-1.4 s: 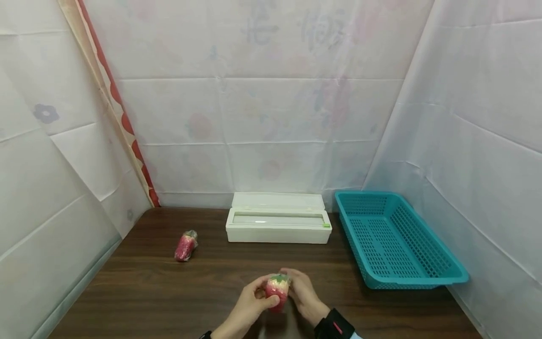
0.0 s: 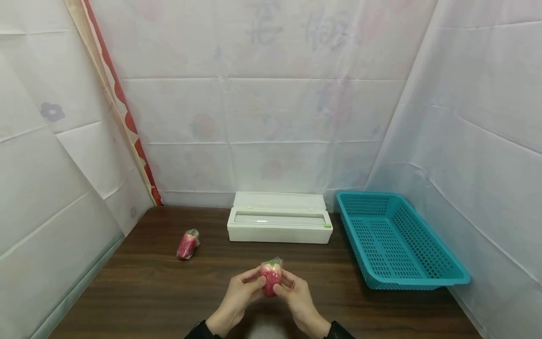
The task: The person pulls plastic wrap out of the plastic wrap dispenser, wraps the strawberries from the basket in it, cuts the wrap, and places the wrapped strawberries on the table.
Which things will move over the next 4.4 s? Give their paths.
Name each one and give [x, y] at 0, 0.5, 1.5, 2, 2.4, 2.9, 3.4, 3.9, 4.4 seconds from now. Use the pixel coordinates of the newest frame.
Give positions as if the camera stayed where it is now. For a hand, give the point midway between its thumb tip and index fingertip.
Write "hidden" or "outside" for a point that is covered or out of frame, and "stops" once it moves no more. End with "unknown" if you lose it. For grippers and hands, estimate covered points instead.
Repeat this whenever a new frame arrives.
plastic-wrapped red strawberry: [271, 278] [271, 278] [270, 274] [270, 272] [269, 276] [270, 280] [266, 281] [234, 262] [215, 244]
left hand: [258, 274] [258, 278] [256, 276] [255, 275] [260, 277] [263, 285] [262, 284] [228, 263] [208, 245]

